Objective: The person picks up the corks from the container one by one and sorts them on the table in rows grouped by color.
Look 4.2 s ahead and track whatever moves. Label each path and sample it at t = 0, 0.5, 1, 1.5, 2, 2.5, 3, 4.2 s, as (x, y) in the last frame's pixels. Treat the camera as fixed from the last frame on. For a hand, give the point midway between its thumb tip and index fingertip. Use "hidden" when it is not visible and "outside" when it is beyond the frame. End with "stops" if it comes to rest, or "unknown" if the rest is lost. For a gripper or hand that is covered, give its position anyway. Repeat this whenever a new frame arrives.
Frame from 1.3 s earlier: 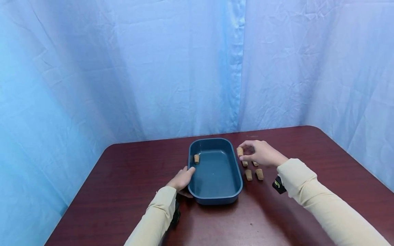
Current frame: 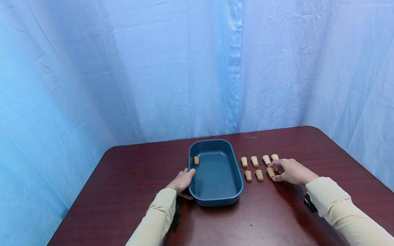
right hand: (273, 174) (273, 175) (275, 175) (276, 175) (275, 173) (258, 157) (237, 152) (205, 152)

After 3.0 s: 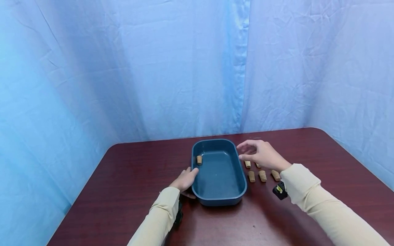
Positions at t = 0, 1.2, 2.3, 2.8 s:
right hand: (241, 152) (209, 151) (202, 161) (202, 162)

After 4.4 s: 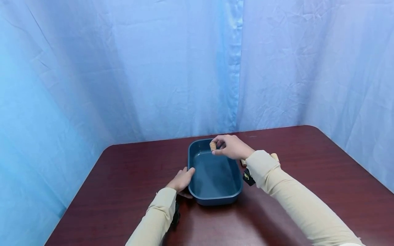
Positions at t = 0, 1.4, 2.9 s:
brown tapered cork: (213, 146) (270, 155) (282, 170)
right hand: (215, 148) (270, 156) (285, 173)

